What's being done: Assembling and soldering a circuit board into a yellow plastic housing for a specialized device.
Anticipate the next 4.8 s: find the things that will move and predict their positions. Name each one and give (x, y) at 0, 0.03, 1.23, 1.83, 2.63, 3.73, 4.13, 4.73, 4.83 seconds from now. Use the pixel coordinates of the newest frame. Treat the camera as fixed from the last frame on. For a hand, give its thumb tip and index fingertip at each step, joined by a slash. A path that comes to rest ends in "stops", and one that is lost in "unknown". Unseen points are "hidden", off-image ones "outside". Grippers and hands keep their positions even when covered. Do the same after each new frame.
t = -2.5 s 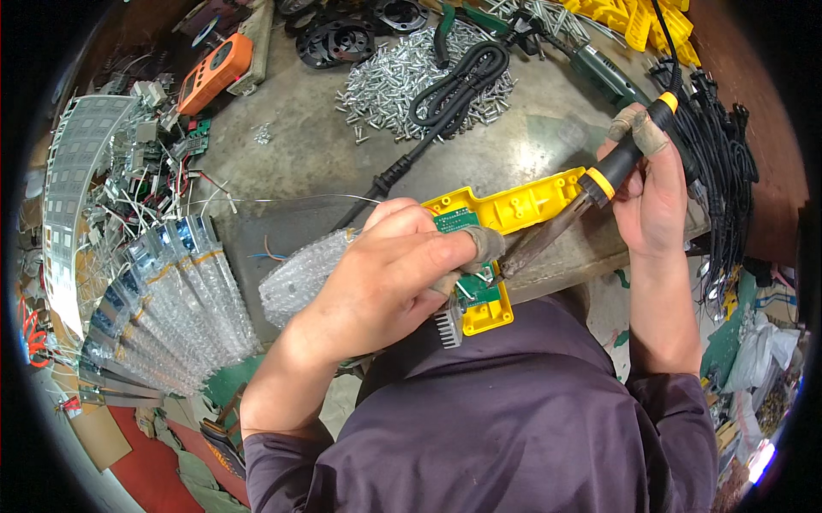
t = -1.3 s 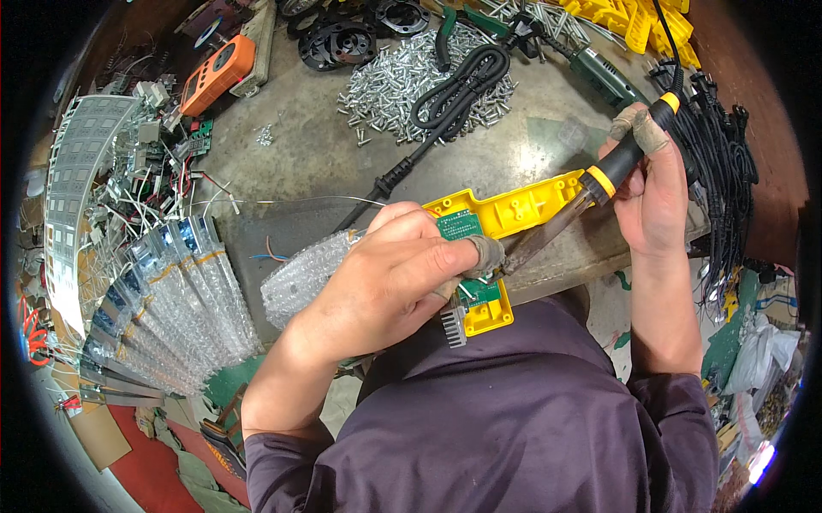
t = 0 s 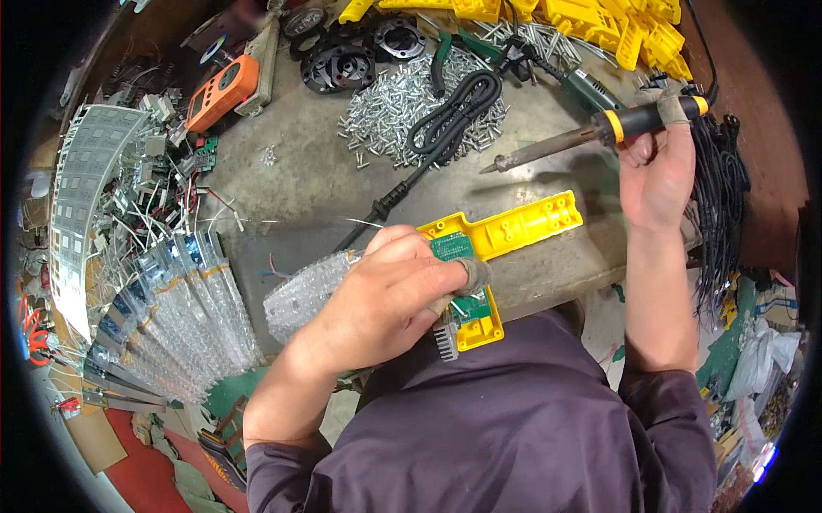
black and yellow soldering iron: (604, 130) (602, 131) (609, 148) (604, 140) (378, 88) (576, 191) (563, 191) (557, 195) (557, 195)
bundled black power cord: (448, 126) (448, 126) (448, 126) (448, 126) (399, 205) (501, 132) stops
left hand: (443, 302)/(456, 285) (442, 302)/(457, 286) (262, 269)/(259, 242) (278, 276)/(274, 246) (349, 237)/(276, 232) (414, 281)/(429, 260) (444, 279)/(448, 267) (447, 283)/(460, 268) (446, 286)/(459, 267)
right hand: (667, 97)/(656, 118) (664, 97)/(653, 118) (662, 109)/(642, 104) (655, 100)/(636, 97) (389, 234)/(365, 137) (627, 137)/(598, 136) (607, 128)/(580, 141) (600, 131)/(572, 146) (599, 134)/(572, 147)

